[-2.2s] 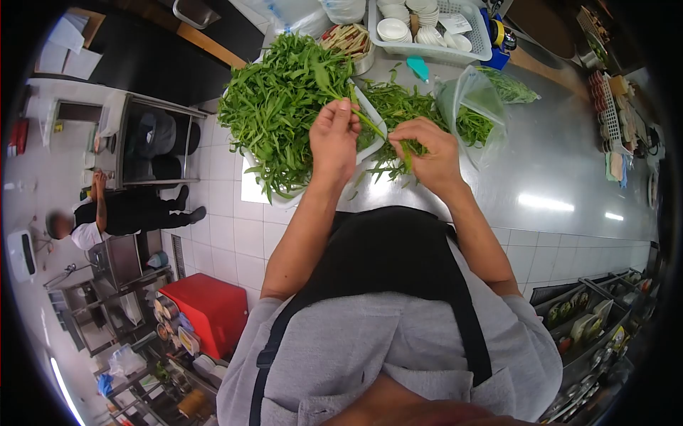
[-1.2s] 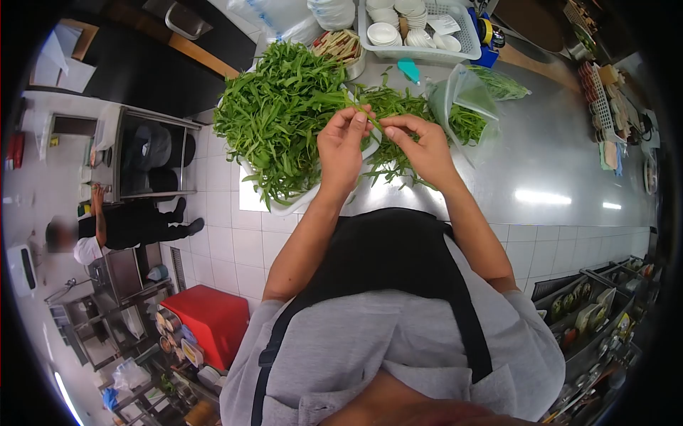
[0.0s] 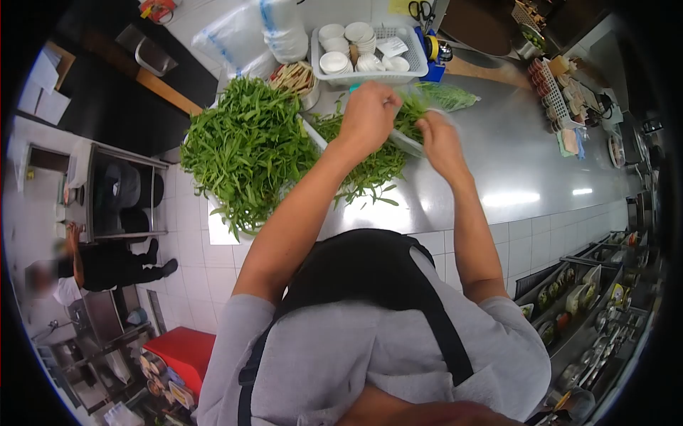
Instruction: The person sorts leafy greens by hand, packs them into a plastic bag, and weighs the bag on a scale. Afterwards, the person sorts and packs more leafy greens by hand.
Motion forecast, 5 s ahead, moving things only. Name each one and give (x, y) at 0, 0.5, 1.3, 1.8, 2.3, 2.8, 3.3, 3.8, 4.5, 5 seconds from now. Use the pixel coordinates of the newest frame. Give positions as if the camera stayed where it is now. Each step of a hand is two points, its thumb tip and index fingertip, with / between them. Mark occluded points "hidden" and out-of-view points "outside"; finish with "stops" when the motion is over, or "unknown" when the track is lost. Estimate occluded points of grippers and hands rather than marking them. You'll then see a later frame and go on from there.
thin leafy green stem: hidden hidden hidden (307, 139) (306, 144) (301, 148) (335, 150) (409, 119) hidden hidden
left hand: (387, 109)/(394, 94) (370, 116)/(385, 85) (270, 196)/(268, 201) (269, 197)/(268, 202) (308, 157)/(307, 151) (297, 157)/(299, 155) (343, 166)/(340, 158) (392, 110)/(386, 98) (271, 205)/(270, 206) (271, 212)/(270, 219)
right hand: (427, 118)/(425, 123) (432, 115)/(434, 106) (323, 160)/(321, 146) (308, 139)/(312, 132) (310, 134)/(311, 133) (326, 144)/(319, 123) (348, 152)/(339, 137) (419, 112)/(418, 101) (338, 157)/(334, 144) (329, 149)/(329, 144)

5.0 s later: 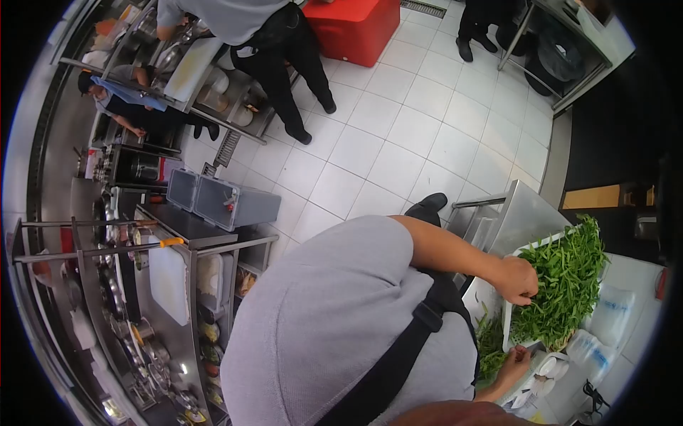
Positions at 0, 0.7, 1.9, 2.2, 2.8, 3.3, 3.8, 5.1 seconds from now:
small bunch of leafy green stems: hidden hidden hidden (544, 337) (551, 334) (576, 311) (573, 325) (553, 332)
left hand: (524, 303)/(519, 294) (521, 302)/(518, 295) (525, 305)/(523, 299) (535, 308)/(534, 305) (540, 327)/(542, 322) (570, 313)/(570, 310) (568, 327)/(568, 329) (555, 334)/(555, 331)
right hand: (517, 349)/(518, 349) (518, 325)/(513, 335) (526, 316)/(530, 322) (536, 342)/(539, 339) (536, 343)/(539, 339) (533, 345)/(538, 339) (550, 350)/(552, 345) (530, 366)/(538, 366)

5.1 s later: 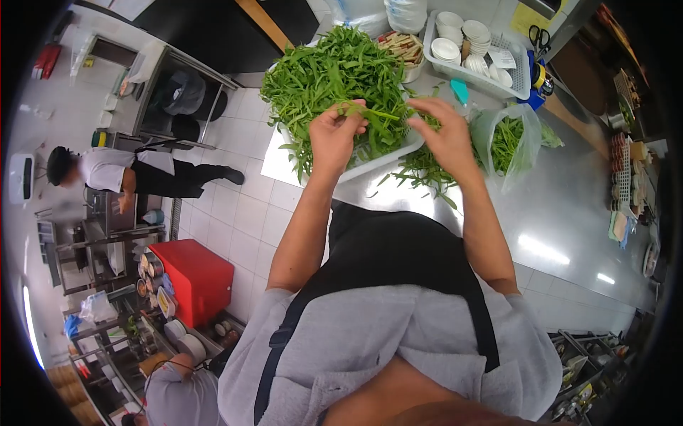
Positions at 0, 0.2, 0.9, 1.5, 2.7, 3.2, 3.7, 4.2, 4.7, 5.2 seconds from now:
small bunch of leafy green stems: (361, 110) (363, 109) (331, 116) (376, 106) (392, 112) (399, 99) (354, 114) (408, 118) (520, 132) (517, 140)
left hand: (360, 109)/(362, 104) (372, 112)/(372, 113) (334, 112)/(337, 112) (397, 114)/(397, 109) (414, 123)/(413, 118) (414, 106)/(412, 109) (349, 100)/(364, 92) (421, 128)/(433, 117) (467, 139)/(478, 124) (496, 120)/(505, 109)
right hand: (417, 119)/(416, 102) (407, 115)/(409, 107) (408, 98)/(408, 92) (401, 92)/(397, 88) (431, 125)/(425, 124) (449, 131)/(454, 121) (451, 122)/(436, 118) (431, 146)/(426, 138) (500, 147)/(497, 139) (531, 162)/(529, 153)

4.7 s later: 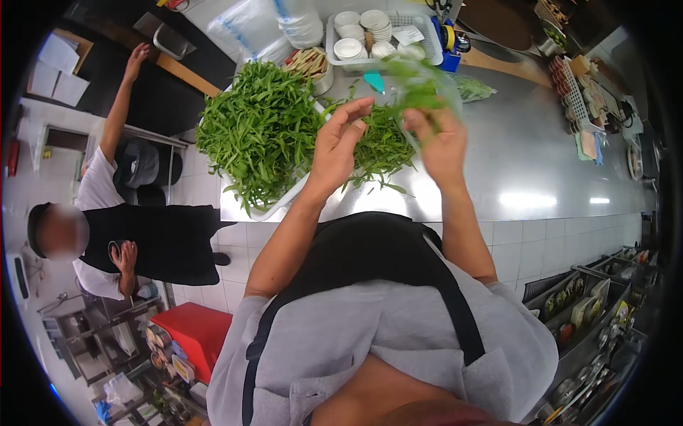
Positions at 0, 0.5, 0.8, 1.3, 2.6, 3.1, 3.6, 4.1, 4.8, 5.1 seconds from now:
clear plastic bag of greens: (435, 101) (430, 111) (431, 107) (430, 103) (417, 114) stops
small bunch of leafy green stems: (418, 94) (436, 104) (429, 103) hidden hidden hidden hidden hidden hidden hidden
leafy green stem: hidden hidden hidden hidden (290, 127) (298, 133) (275, 146) (266, 167) (254, 170) (273, 147)
thin leafy green stem: hidden hidden hidden hidden hidden hidden hidden hidden (324, 131) (307, 122)
left hand: (368, 123)/(375, 105) (399, 94)/(406, 80) (407, 95)/(413, 69) (401, 92)/(423, 69) (294, 150)/(295, 149) (306, 150)/(308, 148) (288, 145)/(291, 141) (279, 168)/(279, 166) (262, 174)/(262, 169) (306, 156)/(289, 137)
right hand: (402, 117)/(397, 111) (458, 119)/(454, 112) (447, 129)/(444, 127) (442, 96)/(436, 91) (291, 117)/(289, 114) (308, 147)/(307, 141) (318, 144)/(316, 140) (337, 136)/(331, 118) (326, 120)/(327, 113) (311, 110)/(314, 111)

